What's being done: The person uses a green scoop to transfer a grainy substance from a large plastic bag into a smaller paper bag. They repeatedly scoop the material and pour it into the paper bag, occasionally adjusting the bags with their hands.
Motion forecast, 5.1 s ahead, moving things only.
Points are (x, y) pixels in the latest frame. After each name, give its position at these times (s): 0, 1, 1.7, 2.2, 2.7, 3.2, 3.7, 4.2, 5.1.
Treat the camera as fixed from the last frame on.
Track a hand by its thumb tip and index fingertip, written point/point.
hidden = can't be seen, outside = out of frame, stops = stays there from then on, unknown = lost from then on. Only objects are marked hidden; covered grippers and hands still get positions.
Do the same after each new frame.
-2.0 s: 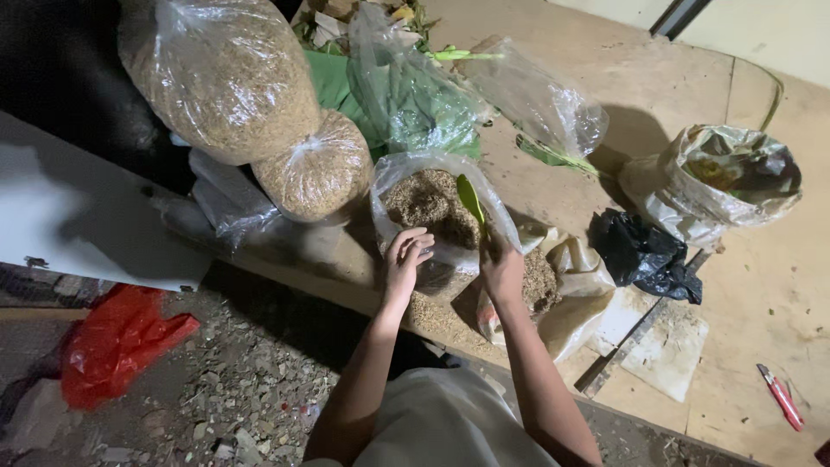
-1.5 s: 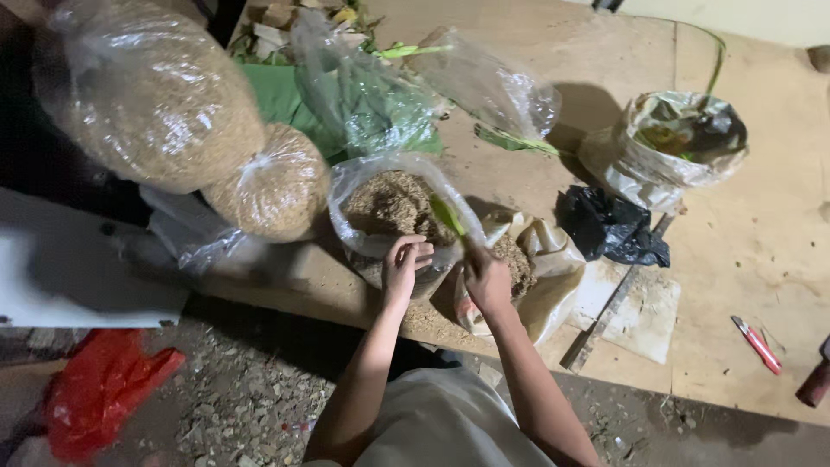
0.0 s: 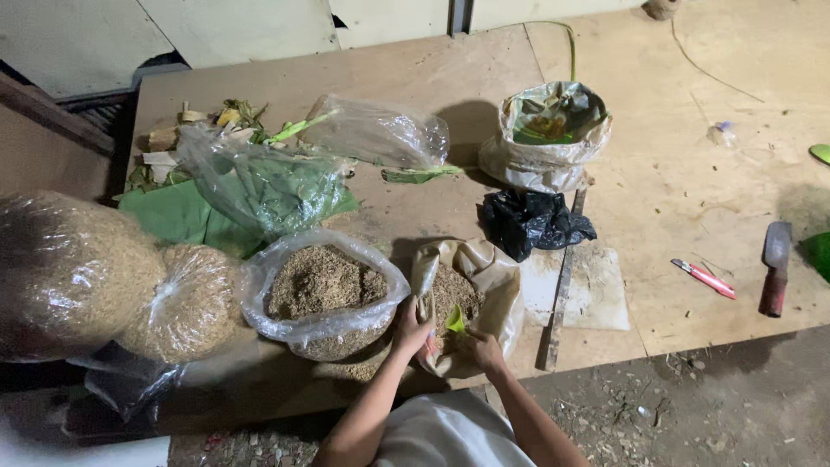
green plastic scoop: (456, 322) (474, 291) (402, 272) (371, 280) (434, 293) (476, 290) (478, 310) (469, 322) (471, 289)
left hand: (434, 317)/(412, 292) (446, 298)/(450, 280) (342, 314)/(329, 292) (336, 322)/(322, 299) (413, 336)/(420, 330) (433, 338)/(435, 305) (442, 326)/(443, 302) (438, 338)/(436, 315) (437, 295)/(439, 275)
right hand: (461, 332)/(458, 324) (486, 308)/(476, 301) (422, 291)/(414, 294) (399, 310)/(394, 293) (451, 334)/(453, 313) (485, 324)/(492, 305) (478, 317)/(474, 312) (471, 328)/(469, 323) (480, 307)/(477, 300)

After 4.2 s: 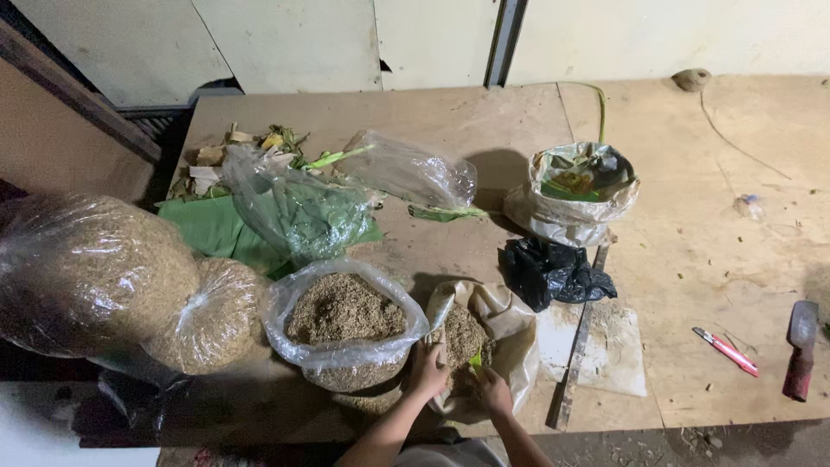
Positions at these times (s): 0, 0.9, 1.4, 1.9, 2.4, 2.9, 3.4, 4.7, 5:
green plastic scoop: (476, 358) (482, 324) (423, 291) (372, 286) (461, 302) (497, 349) (465, 353) (489, 305) (437, 281)
small tan bag of grain: (484, 345) (470, 347) (470, 347) (470, 347) (470, 347) (472, 349) (476, 345) (463, 352) (463, 352)
left hand: (444, 371)/(443, 347) (448, 327)/(452, 306) (354, 321)/(350, 301) (327, 326)/(309, 302) (401, 324)/(414, 308) (454, 329)/(434, 299) (444, 332)/(426, 316) (424, 306)/(435, 292) (343, 304)/(356, 287)
right hand: (478, 365)/(477, 359) (489, 344)/(487, 336) (433, 309)/(432, 300) (397, 323)/(397, 303) (465, 340)/(462, 329) (506, 376)/(505, 365) (466, 376)/(463, 361) (498, 337)/(491, 324) (452, 315)/(444, 304)

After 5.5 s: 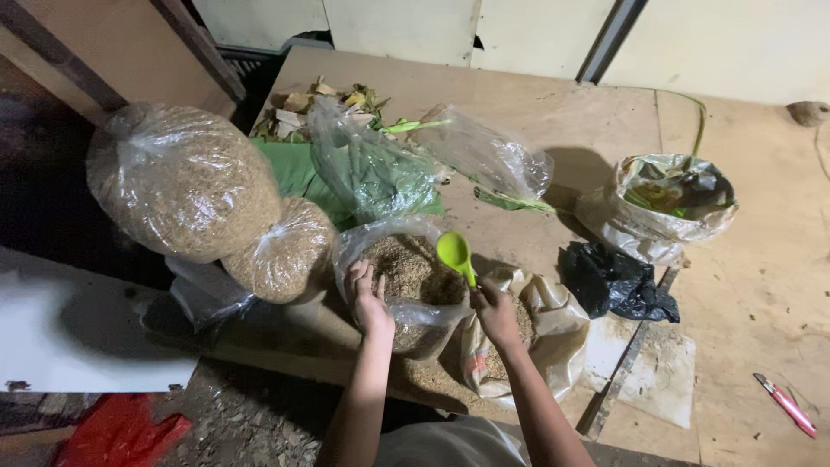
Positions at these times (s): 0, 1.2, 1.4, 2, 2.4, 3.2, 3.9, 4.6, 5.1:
green plastic scoop: (458, 257) (582, 359) (585, 364) (624, 333) (623, 323) (559, 339) (545, 344) stops
small tan bag of grain: (525, 335) (535, 348) (534, 352) (568, 301) (558, 299) (538, 326) (530, 325) (539, 314) (532, 316)
left hand: (360, 272)/(359, 262) (516, 312)/(499, 280) (510, 302)/(504, 295) (525, 269)/(533, 256) (514, 265)/(506, 255) (498, 323)/(478, 297) (482, 327)/(472, 323) (512, 313)/(493, 304) (497, 324)/(482, 307)
right hand: (475, 291)/(472, 278) (570, 379)/(567, 376) (574, 378)/(571, 381) (611, 355)/(614, 352) (603, 342)/(602, 339) (559, 367)/(568, 364) (548, 371)/(557, 361) (548, 360)/(556, 359) (546, 365)/(547, 364)

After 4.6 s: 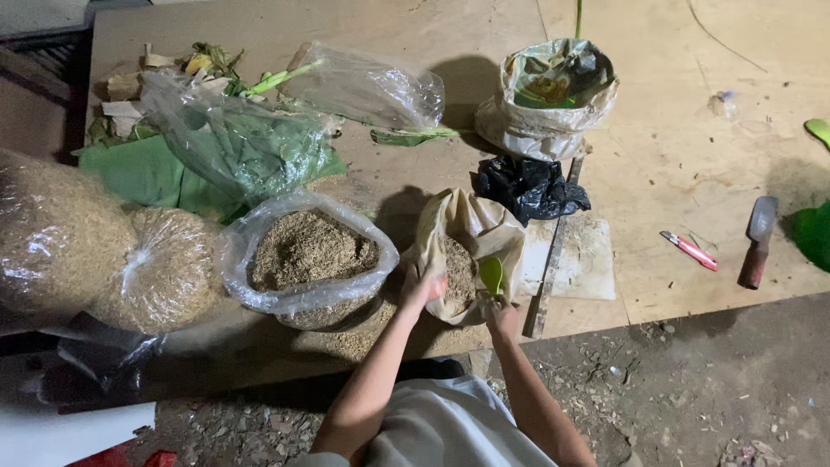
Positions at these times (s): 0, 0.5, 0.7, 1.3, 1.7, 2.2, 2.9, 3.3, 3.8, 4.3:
green plastic scoop: (492, 276) (487, 279) (485, 279) (467, 293) (475, 293) (459, 265) (338, 244) (422, 240) (482, 278) (457, 304)
small tan bag of grain: (466, 256) (461, 258) (457, 259) (456, 270) (457, 273) (450, 282) (450, 282) (450, 282) (462, 268) (461, 270)
left hand: (438, 265)/(420, 259) (429, 277)/(412, 263) (426, 279)/(396, 271) (422, 299)/(390, 273) (442, 285)/(437, 265) (380, 273)/(392, 268) (303, 292)/(313, 283) (373, 294)/(387, 291) (423, 293)/(395, 271) (424, 295)/(398, 270)
right hand: (486, 295)/(494, 290) (486, 299)/(487, 297) (488, 297)/(489, 301) (461, 306)/(471, 317) (476, 309)/(471, 310) (465, 282)/(456, 290) (366, 276)/(364, 258) (434, 281)/(437, 261) (496, 305)/(497, 303) (465, 306)/(463, 302)

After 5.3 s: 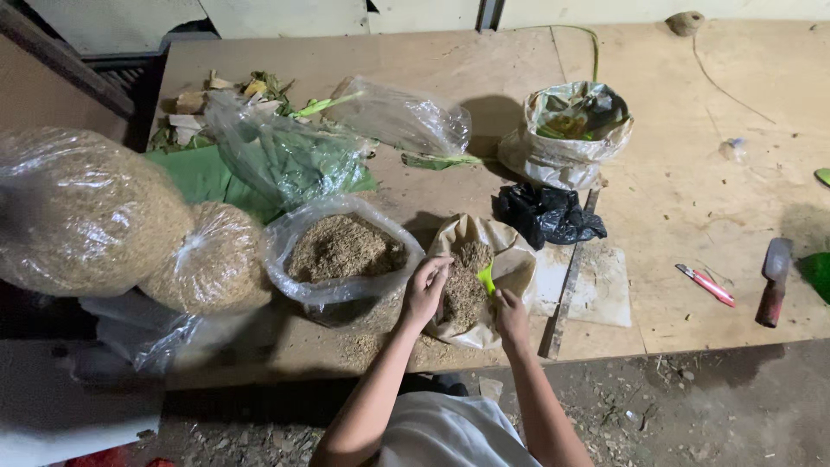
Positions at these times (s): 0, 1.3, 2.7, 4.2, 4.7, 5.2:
green plastic scoop: (485, 274) (411, 224) (415, 202) (478, 294) (487, 278) (447, 226)
small tan bag of grain: (480, 279) (480, 279) (480, 279) (485, 264) (487, 261) (473, 260)
left hand: (446, 271)/(452, 261) (403, 302)/(401, 297) (338, 284)/(352, 297) (444, 286)/(438, 276) (445, 279)/(424, 273) (436, 265)/(440, 254)
right hand: (499, 293)/(489, 299) (432, 261)/(432, 251) (417, 240)/(416, 244) (484, 299)/(483, 302) (498, 292)/(491, 298) (464, 244)/(460, 255)

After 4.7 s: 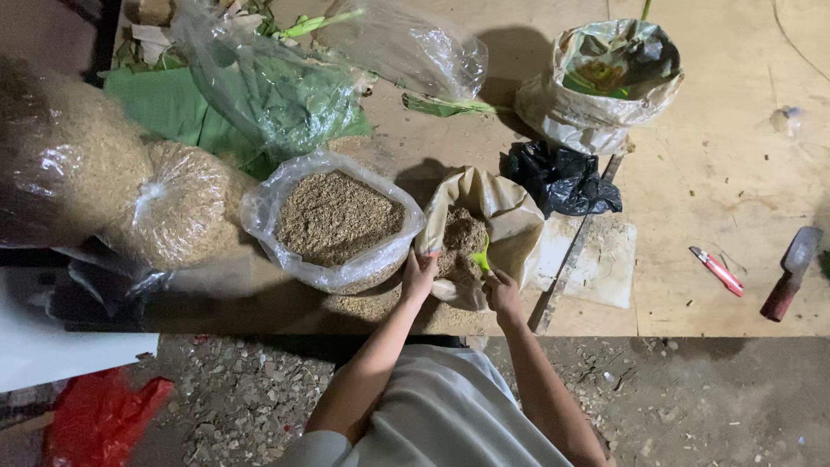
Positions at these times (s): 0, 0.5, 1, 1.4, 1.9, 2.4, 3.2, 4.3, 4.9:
green plastic scoop: (480, 256) (438, 204) (369, 194) (452, 206) (487, 256) (469, 276) (488, 232) (407, 186) (490, 254)
small tan bag of grain: (482, 237) (465, 242) (465, 242) (465, 242) (473, 240) (481, 243) (479, 241) (479, 241) (475, 247)
left hand: (435, 254)/(413, 242) (422, 249)/(427, 236) (333, 252)/(336, 242) (413, 262)/(419, 257) (434, 265)/(407, 234) (433, 265)/(413, 237) (431, 245)/(432, 219) (358, 249)/(357, 243) (439, 250)/(422, 223)
right hand: (490, 272)/(482, 277) (455, 227)/(450, 238) (397, 228)/(399, 221) (464, 243)/(468, 238) (494, 282)/(498, 282) (477, 288)/(470, 285) (504, 260)/(496, 248) (436, 230)/(437, 212) (503, 274)/(503, 269)

